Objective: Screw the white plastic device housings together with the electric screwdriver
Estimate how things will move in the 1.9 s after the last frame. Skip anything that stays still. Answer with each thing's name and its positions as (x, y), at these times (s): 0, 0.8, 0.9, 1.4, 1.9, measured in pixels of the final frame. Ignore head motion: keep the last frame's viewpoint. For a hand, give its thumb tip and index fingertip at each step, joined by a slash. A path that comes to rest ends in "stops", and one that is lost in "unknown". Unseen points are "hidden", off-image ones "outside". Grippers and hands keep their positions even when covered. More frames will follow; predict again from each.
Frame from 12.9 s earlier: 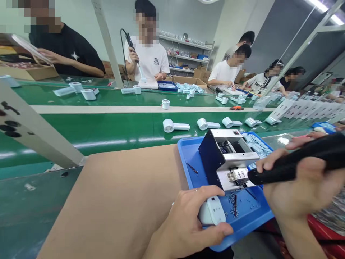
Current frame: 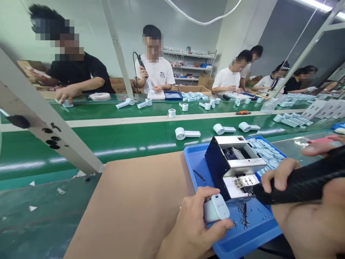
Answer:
black electric screwdriver: hidden (341, 161) (334, 159) (307, 156) outside
white plastic device housing: (216, 209) (211, 209) (210, 210) (215, 210) (209, 206)
left hand: (231, 223)/(219, 195) (222, 221)/(210, 194) (222, 222)/(208, 195) (229, 227)/(218, 196) (218, 215)/(208, 191)

